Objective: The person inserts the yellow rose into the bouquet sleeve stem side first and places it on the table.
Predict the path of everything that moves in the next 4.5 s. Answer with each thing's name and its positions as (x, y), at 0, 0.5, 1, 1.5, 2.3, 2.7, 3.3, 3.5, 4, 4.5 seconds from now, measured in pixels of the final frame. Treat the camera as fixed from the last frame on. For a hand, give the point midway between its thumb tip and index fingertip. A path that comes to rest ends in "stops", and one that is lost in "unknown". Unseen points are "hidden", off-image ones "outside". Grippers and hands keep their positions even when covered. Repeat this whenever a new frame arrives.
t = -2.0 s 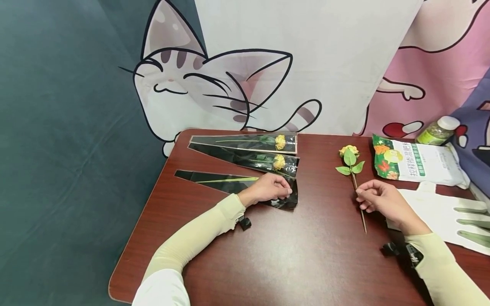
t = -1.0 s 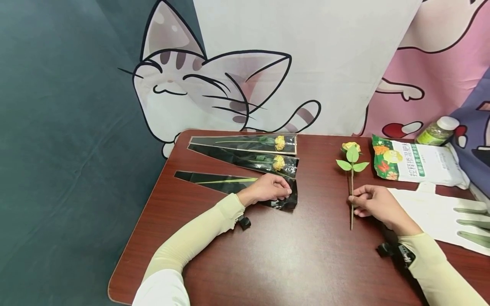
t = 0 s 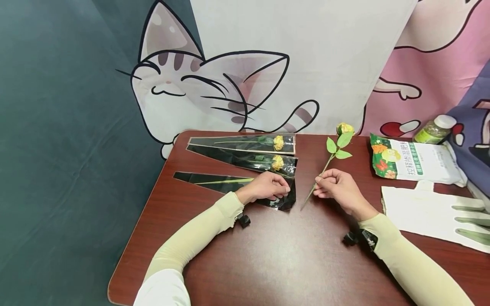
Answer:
yellow rose with stem and leaves: (328, 162) (322, 160) (322, 164) (321, 168) (322, 169) (322, 171) (317, 170) (317, 169) (317, 174) (312, 176)
left hand: (290, 192) (289, 192) (293, 189) (296, 186) (292, 184) (293, 182) stops
right hand: (318, 180) (309, 177) (305, 180) (301, 183) (306, 178) (305, 179) (306, 173) (310, 172) (312, 175) (306, 178)

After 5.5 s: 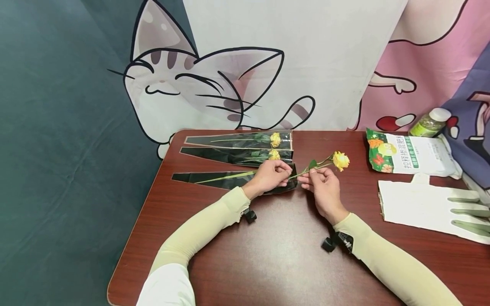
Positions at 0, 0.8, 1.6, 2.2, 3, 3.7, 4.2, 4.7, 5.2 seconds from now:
yellow rose with stem and leaves: (306, 171) (304, 174) (299, 171) stops
right hand: (311, 170) (311, 172) (304, 173) (305, 172) (309, 169) (306, 172) (300, 173) (300, 176) (315, 171)

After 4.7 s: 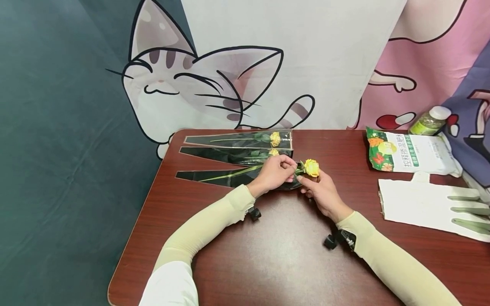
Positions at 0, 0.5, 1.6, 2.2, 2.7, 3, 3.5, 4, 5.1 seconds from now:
yellow rose with stem and leaves: (297, 172) (299, 173) (298, 174) (296, 179) (295, 179) (294, 181) (292, 183) (288, 186) (279, 180)
left hand: (297, 167) (297, 167) (297, 168) (298, 170) (299, 170) (297, 170) (302, 172) (301, 171) (284, 177)
right hand: (300, 175) (315, 171) (303, 175) (299, 183) (295, 183) (302, 178) (297, 182) (293, 181) (306, 174)

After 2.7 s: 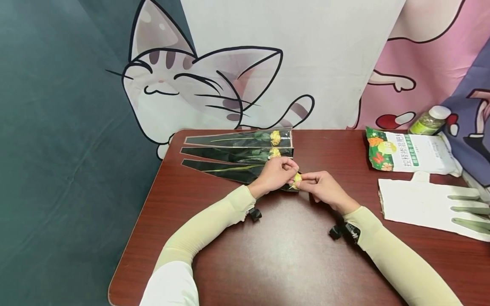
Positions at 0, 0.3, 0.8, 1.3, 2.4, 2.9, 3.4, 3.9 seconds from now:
yellow rose with stem and leaves: (295, 179) (294, 180) (292, 183) (287, 186) (279, 180) (278, 180) (274, 178) (273, 175)
left hand: (299, 170) (297, 169) (301, 172) (301, 171) (284, 177) (283, 191) (274, 172) (270, 171)
right hand: (295, 183) (301, 178) (297, 182) (293, 181) (306, 173) (299, 173) (300, 173) (306, 171)

